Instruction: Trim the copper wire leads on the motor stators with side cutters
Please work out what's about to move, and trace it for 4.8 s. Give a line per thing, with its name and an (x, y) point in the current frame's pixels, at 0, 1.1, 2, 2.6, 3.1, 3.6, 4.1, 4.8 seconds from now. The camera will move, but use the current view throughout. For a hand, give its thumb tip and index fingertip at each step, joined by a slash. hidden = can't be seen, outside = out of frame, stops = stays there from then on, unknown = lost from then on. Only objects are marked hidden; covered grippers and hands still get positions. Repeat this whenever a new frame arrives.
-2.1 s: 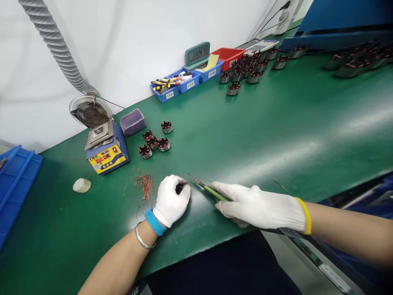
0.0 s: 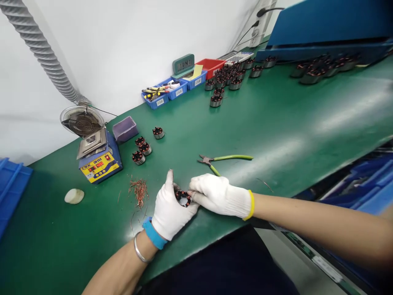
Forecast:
copper-wound motor stator: (183, 198) (184, 199) (185, 200) (186, 201) (186, 202) (187, 204) (188, 203) (191, 203)
left hand: (194, 202)/(169, 169) (190, 209)/(165, 167) (192, 210)/(170, 170) (194, 211)/(183, 177) (190, 205)/(190, 200) (191, 203)/(194, 203) (192, 203)/(192, 202) (200, 211)/(195, 192)
right hand: (192, 193)/(196, 195) (181, 186)/(187, 188) (199, 191)/(196, 173) (197, 200)/(197, 203) (201, 199)/(205, 204) (213, 205)/(208, 200) (192, 205)/(199, 208) (207, 211)/(212, 221)

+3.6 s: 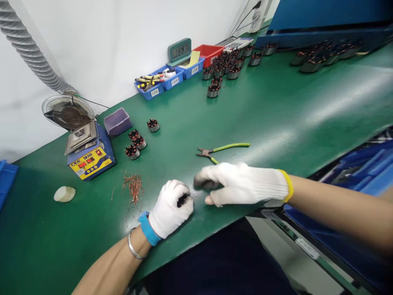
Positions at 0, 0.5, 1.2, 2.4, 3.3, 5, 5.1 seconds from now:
green-handled side cutters: (217, 156) (217, 156) (217, 156) (217, 156) (216, 156) (200, 192) (200, 192)
copper-wound motor stator: (183, 199) (183, 198) (186, 198) (200, 215) (174, 190) (170, 184) (169, 185)
left hand: (187, 198)/(190, 198) (188, 198)/(188, 197) (196, 207)/(191, 187) (219, 256)/(200, 196) (182, 196)/(173, 182) (171, 183)/(174, 187) (172, 184)/(173, 186)
right hand: (210, 199)/(204, 194) (188, 200)/(195, 203) (204, 207)/(209, 216) (214, 218)/(233, 223) (216, 164)/(213, 141) (202, 208)/(184, 189) (202, 208)/(184, 187)

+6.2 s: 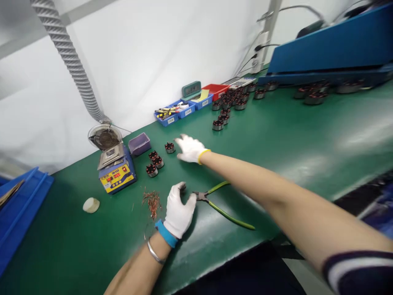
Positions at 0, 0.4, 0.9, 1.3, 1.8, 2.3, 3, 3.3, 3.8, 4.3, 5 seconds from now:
green-handled side cutters: (214, 198) (214, 198) (222, 192) (230, 172) stops
copper-wound motor stator: (170, 147) (171, 173) (194, 205) (196, 207) (198, 208) (198, 209) (199, 209) (203, 210) (206, 212) (208, 209) (213, 212)
left hand: (192, 194)/(185, 184) (181, 191)/(165, 178) (198, 216)/(186, 184) (206, 213)/(185, 184) (205, 218)/(184, 180) (205, 220)/(180, 178) (206, 221)/(185, 180) (208, 215)/(207, 201) (205, 214)/(209, 213) (206, 211)/(208, 213) (201, 202)/(204, 206)
right hand: (179, 154)/(178, 140) (174, 181)/(173, 173) (234, 206)/(221, 187) (208, 204)/(213, 209) (210, 196)/(197, 187) (211, 196)/(199, 187) (212, 210)/(213, 212) (216, 211)/(216, 214) (218, 205)/(222, 209) (214, 211)/(217, 211) (229, 216)/(228, 220)

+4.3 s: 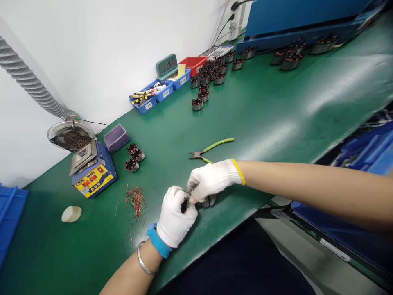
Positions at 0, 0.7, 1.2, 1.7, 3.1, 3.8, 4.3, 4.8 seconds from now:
green-handled side cutters: (208, 156) (208, 156) (208, 156) (208, 156) (208, 155) (207, 167) (206, 201) (201, 193)
copper-wound motor stator: (185, 204) (189, 209) (192, 205) (198, 217) (175, 197) (171, 194) (173, 194) (192, 109)
left hand: (187, 202)/(189, 204) (178, 197)/(185, 197) (177, 218)/(182, 214) (202, 241)/(186, 221) (174, 197)/(176, 200) (174, 192)/(176, 199) (176, 191)/(180, 196) (158, 185)/(158, 178)
right hand: (193, 202)/(197, 200) (206, 207)/(206, 211) (204, 205)/(208, 207) (204, 211)/(211, 213) (230, 166)/(219, 146) (215, 183)/(195, 173) (215, 221)/(194, 204) (210, 204)/(196, 187)

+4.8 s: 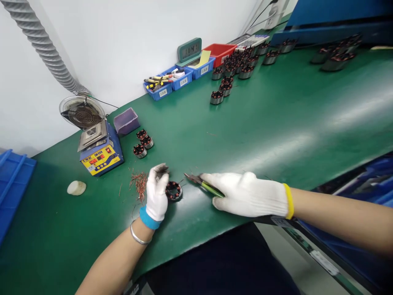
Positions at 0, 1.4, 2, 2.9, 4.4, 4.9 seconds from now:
green-handled side cutters: (209, 186) (202, 178) (223, 149) hidden (237, 135) (237, 135)
copper-wound motor stator: (147, 142) (147, 142) (147, 142) (147, 142) (193, 192) (195, 191)
left hand: (167, 172)/(166, 165) (168, 169)/(162, 162) (200, 192)/(189, 168) (185, 163)/(160, 153) (199, 196)/(178, 164) (201, 200)/(170, 161)
right hand: (217, 198)/(203, 180) (179, 155)/(177, 139) (236, 170)/(216, 142) unknown

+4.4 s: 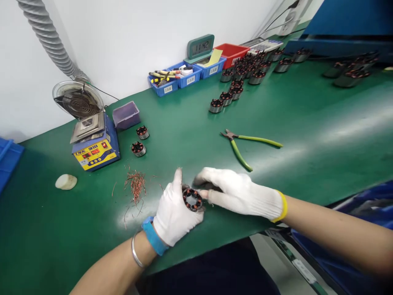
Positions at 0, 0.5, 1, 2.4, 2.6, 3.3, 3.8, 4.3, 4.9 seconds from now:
copper-wound motor stator: (192, 199) (194, 199) hidden (198, 206) (198, 205) (207, 209) (225, 224) (219, 221) (204, 213)
left hand: (197, 204)/(178, 168) (199, 208)/(170, 164) unknown
right hand: (202, 186)/(201, 187) (193, 185)/(194, 187) (201, 223)/(191, 178) (228, 207)/(231, 211) (215, 203)/(213, 200) (225, 211)/(226, 219) (232, 215)/(235, 222) (224, 215)/(230, 224) (219, 214)/(216, 210)

